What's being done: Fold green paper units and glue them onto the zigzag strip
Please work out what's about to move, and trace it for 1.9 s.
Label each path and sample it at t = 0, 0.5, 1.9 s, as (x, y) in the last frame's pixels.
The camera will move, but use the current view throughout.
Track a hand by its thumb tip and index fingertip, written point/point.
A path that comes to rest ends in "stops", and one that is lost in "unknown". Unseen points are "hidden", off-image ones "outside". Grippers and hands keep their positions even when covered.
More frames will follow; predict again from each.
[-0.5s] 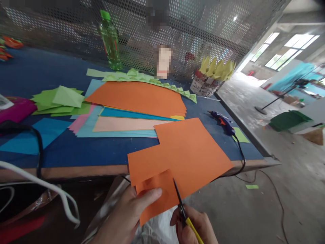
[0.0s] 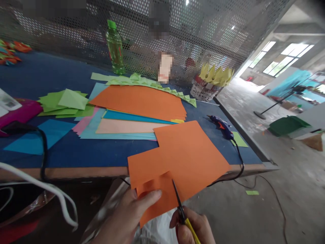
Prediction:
left hand: (162, 189)/(164, 183) (165, 191)/(165, 189) (167, 190)/(168, 181)

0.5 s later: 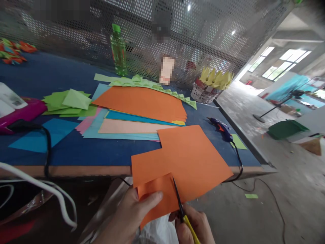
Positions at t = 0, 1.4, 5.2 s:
large notched orange paper sheet: (185, 159) (186, 160) (197, 149)
small orange paper square: (157, 194) (159, 193) (119, 132)
left hand: (165, 190)/(165, 189) (168, 190)/(169, 181) (116, 129)/(111, 121)
right hand: (178, 225)/(171, 227) (177, 218)/(172, 222) unknown

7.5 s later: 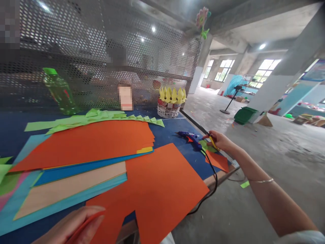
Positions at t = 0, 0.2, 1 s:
yellow-handled scissors: (212, 140) (211, 139) (173, 176)
flat green paper piece: (207, 146) (207, 146) (132, 213)
right hand: (204, 141)/(203, 138) (204, 140)/(203, 137) (152, 195)/(162, 170)

